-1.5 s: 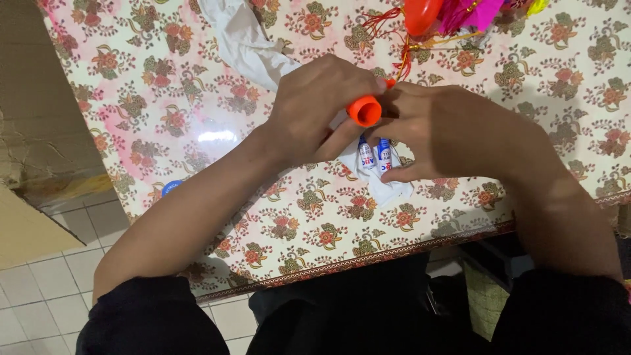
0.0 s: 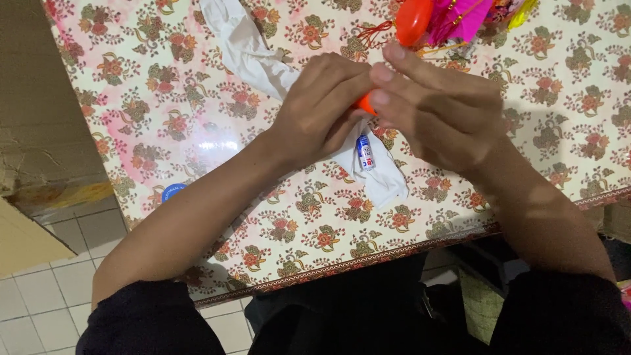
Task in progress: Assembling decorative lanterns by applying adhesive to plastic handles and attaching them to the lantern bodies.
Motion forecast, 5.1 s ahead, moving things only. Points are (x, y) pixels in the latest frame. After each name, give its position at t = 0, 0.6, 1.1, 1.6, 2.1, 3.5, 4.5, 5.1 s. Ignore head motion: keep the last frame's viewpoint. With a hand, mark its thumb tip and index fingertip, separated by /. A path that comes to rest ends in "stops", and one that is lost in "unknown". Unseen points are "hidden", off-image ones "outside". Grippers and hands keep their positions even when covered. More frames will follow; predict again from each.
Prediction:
orange plastic handle tube: (364, 103) (353, 111) (356, 98) (363, 88) (368, 99) (356, 62) (357, 78) (364, 60)
blue and white battery: (366, 153) (366, 153) (364, 154) (395, 115) (391, 98) (378, 53) hidden hidden
orange plastic handle cap: (379, 89) (379, 89) (379, 89) hidden hidden (404, 54) (398, 73) (407, 54)
left hand: (372, 112)/(378, 83) (366, 105)/(372, 89) (353, 90)/(371, 79) (378, 105)/(380, 58) (381, 111)/(390, 71) (366, 70)/(365, 31) (386, 95)/(362, 52) (361, 68)/(368, 37)
right hand: (378, 102)/(374, 103) (410, 120)/(394, 133) (367, 176)/(357, 138) (420, 117)/(419, 110) (394, 108)/(403, 107) (387, 69)/(398, 37) (390, 88)/(393, 59) (405, 59)/(407, 40)

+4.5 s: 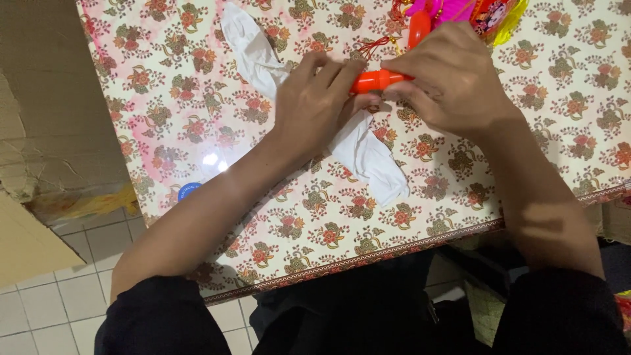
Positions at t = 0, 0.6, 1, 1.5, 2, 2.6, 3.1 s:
orange plastic handle tube: (357, 84) (363, 68) (357, 68) (356, 63) (357, 64) (357, 66) (362, 74)
orange plastic handle cap: (393, 79) (401, 62) (400, 61) (404, 60) (403, 61) (401, 59) (402, 70)
left hand: (383, 99)/(361, 62) (361, 75)/(366, 48) (367, 79)/(353, 47) (362, 74)/(347, 48) (353, 66)/(349, 52) (363, 73)/(353, 50) (360, 71)/(353, 68)
right hand: (386, 91)/(388, 67) (398, 66)/(400, 51) (400, 63)/(401, 49) (396, 60)/(403, 48) (400, 59)/(402, 49) (401, 56)/(402, 49) (399, 71)/(403, 59)

